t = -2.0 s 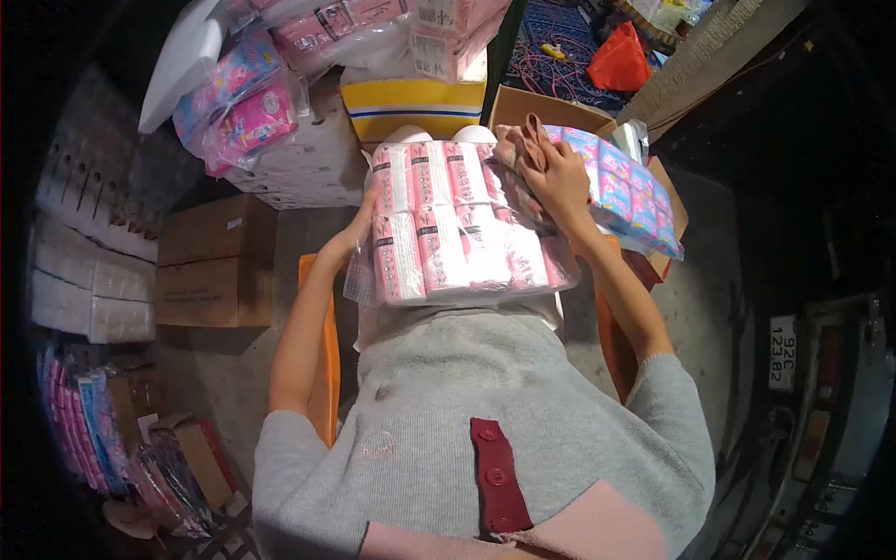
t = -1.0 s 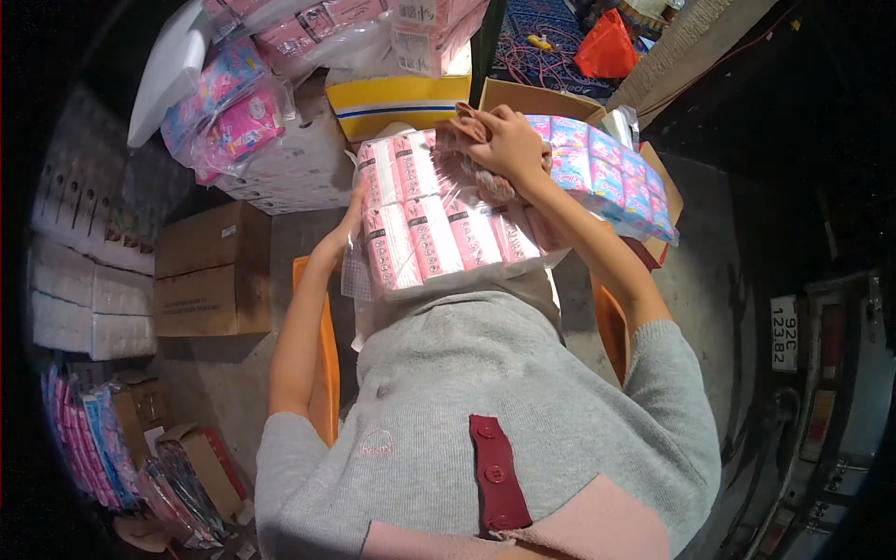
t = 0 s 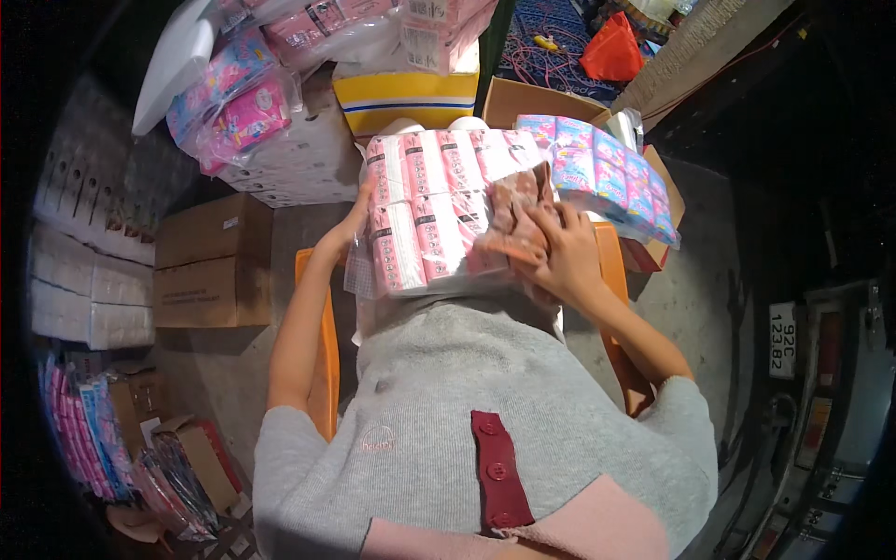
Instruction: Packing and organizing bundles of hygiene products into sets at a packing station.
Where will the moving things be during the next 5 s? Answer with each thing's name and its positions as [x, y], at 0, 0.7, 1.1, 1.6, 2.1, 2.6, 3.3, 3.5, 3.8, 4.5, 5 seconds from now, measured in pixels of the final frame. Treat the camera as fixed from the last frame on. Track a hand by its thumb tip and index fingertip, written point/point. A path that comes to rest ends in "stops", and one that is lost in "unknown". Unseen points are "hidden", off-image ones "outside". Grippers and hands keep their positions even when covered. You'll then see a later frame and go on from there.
brown patterned cleaning cloth: [515, 221] [525, 140] [534, 152] [547, 219] [520, 202] [495, 116] [513, 218] [513, 256] [481, 212] [451, 155] [479, 258]
right hand: [520, 259]/[532, 210] [518, 122]/[514, 115] [535, 137]/[531, 124] [549, 235]/[568, 200] [516, 206]/[533, 163] [484, 109]/[504, 93] [521, 241]/[526, 199] [521, 283]/[523, 242] [481, 229]/[486, 186] [459, 170]/[459, 126] [496, 288]/[486, 244]

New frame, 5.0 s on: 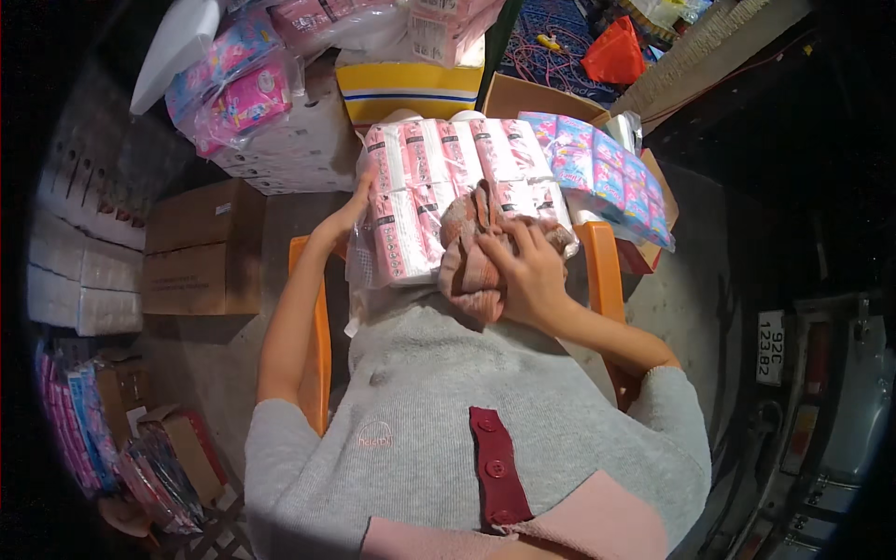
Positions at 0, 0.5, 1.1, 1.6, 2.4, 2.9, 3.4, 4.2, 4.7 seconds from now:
pink and white tissue bundle: [459, 196] [452, 191] [457, 199] [459, 196] [451, 178] [447, 165] [450, 171] [464, 183] [463, 187]
brown patterned cleaning cloth: [476, 252] [440, 156] [445, 147] [463, 261] [418, 172] [422, 121] [412, 110] [457, 269] [385, 159]
left hand: [373, 161]/[381, 188] [363, 157]/[377, 173] [368, 167]/[380, 189] [371, 161]/[380, 190] [353, 156]/[364, 173] [351, 159]/[364, 165] [355, 176]/[361, 184] [381, 217]/[379, 231] [374, 214]/[386, 214]
right hand: [491, 283]/[484, 238] [446, 169]/[438, 130] [456, 167]/[453, 123] [468, 295]/[464, 246] [415, 175]/[411, 137] [416, 113]/[427, 86] [404, 103]/[420, 86] [468, 293]/[456, 251] [393, 154]/[386, 119]

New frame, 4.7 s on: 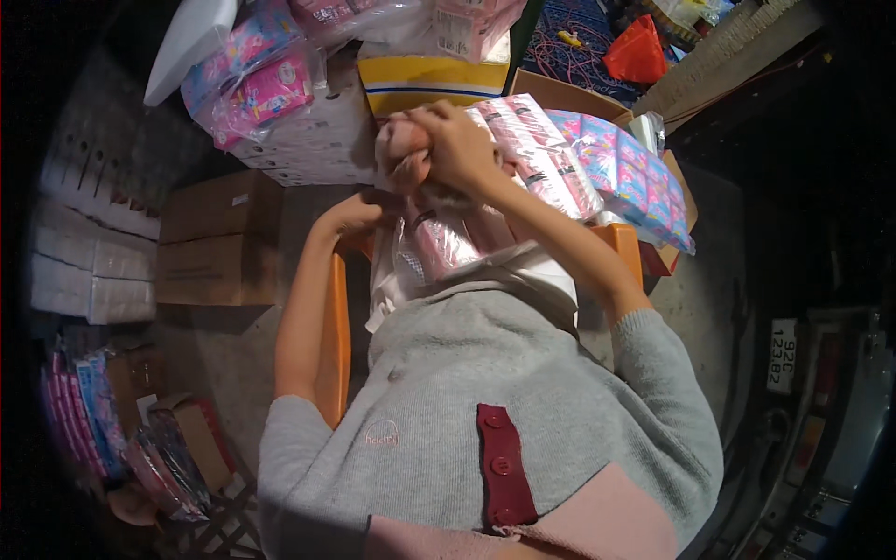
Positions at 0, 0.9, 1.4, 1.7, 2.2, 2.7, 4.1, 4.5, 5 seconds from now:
brown patterned cleaning cloth: [409, 154] [547, 204] [429, 193] [463, 123] [565, 141] [579, 208] [431, 124] [543, 128] [595, 198]
left hand: [396, 210]/[408, 210] [396, 199]/[399, 212] [390, 200]/[400, 208] [397, 195]/[407, 207] [399, 196]/[411, 205] [392, 197]/[401, 207] [399, 201]/[408, 204] [397, 191]/[405, 204] [387, 171]/[405, 182]
right hand: [417, 150]/[411, 114] [549, 215]/[564, 179] [440, 202]/[428, 170] [469, 114]/[473, 89] [570, 121]/[574, 115] [584, 199]/[596, 177] [443, 117]/[445, 93] [548, 113]/[560, 96] [593, 168]/[579, 171]

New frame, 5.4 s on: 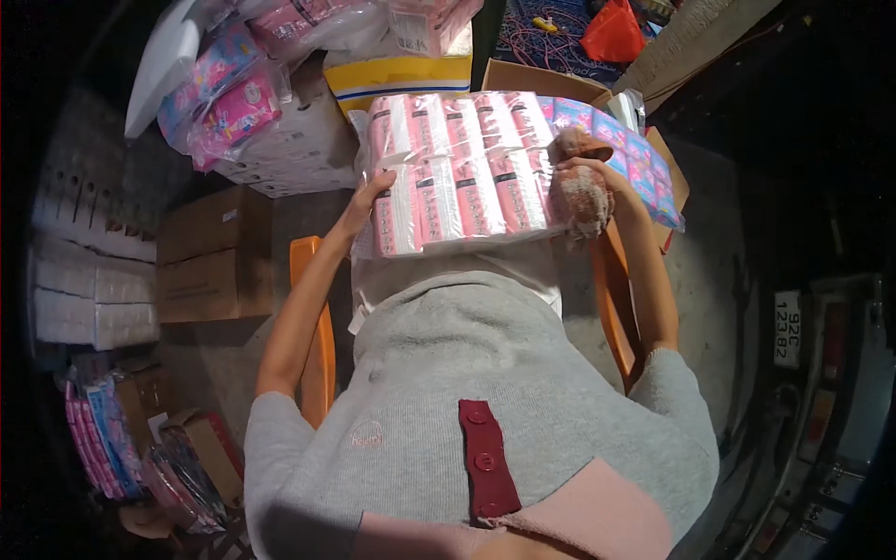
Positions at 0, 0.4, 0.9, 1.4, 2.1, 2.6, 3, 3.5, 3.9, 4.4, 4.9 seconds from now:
pink and white tissue bundle: [465, 168] [569, 134] [587, 134] [587, 138] [588, 134] [615, 140] [595, 139] [582, 140] stops
brown patterned cleaning cloth: [580, 189] [681, 167] [662, 189] [663, 193] [660, 190] [661, 189] [662, 191] [669, 182] [608, 184] [578, 231] [470, 186]
pink tissue bundle with black stripes: [431, 22] [431, 22] [431, 22] [431, 22] outside [445, 150] [441, 190] [445, 188] [442, 184] [444, 202] [442, 200]
left hand: [384, 177]/[402, 177] [506, 149]/[504, 140] [550, 152]/[534, 126] outside outside [315, 119]/[325, 99] [346, 161]/[354, 141] [353, 156]/[352, 142] [354, 145]/[367, 144] [361, 150]/[387, 156] [362, 147]/[389, 149]
right hand: [571, 161]/[560, 164] [690, 154]/[674, 149] [659, 169]/[663, 161] [657, 177]/[660, 169] [653, 171]/[656, 164] [653, 173]/[655, 165] [655, 172]/[657, 163] [667, 164]/[670, 155] [614, 169]/[602, 162] [581, 236]/[551, 194] [470, 236]/[458, 181]

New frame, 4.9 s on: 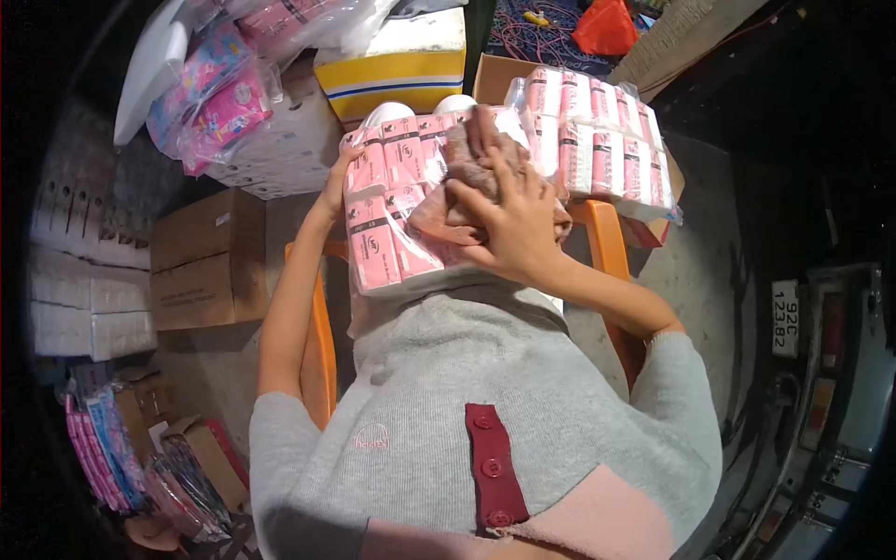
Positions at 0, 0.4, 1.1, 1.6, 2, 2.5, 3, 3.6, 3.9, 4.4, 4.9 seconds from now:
brown patterned cleaning cloth: [473, 182] [460, 118] [471, 229] [499, 115] [554, 223] [483, 95] [525, 211] [494, 90] [503, 102] [463, 181] [440, 97]
pink tissue bundle with black stripes: [441, 196] [450, 199] [458, 200] [458, 196] [447, 195] [457, 193] [449, 194] [458, 190] [455, 192] stops
right hand: [473, 233]/[461, 177] [450, 128]/[460, 84] [488, 262]/[477, 207] [497, 128]/[506, 95] [571, 246]/[559, 208] [466, 90]/[476, 70] [535, 239]/[534, 202] [471, 82]/[489, 69] [495, 120]/[510, 96] [471, 205]/[473, 164] [437, 110]/[447, 80]

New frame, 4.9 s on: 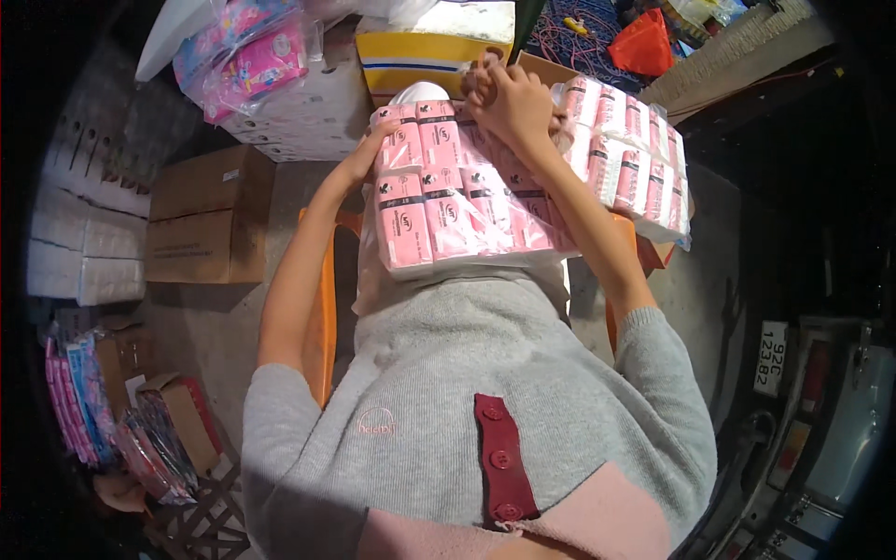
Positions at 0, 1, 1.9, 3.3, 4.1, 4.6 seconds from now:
brown patterned cleaning cloth: [484, 87] [488, 90] [454, 168] [429, 87] [381, 223] [427, 98]
left hand: [395, 121]/[408, 127] [395, 119]/[409, 131] [386, 117]/[403, 125] [373, 115]/[407, 131] stops
right hand: [479, 99]/[494, 72] [471, 76]/[491, 69] [439, 178]/[453, 139] [407, 88]/[422, 63] [400, 257]/[387, 228] [424, 90]/[429, 65]

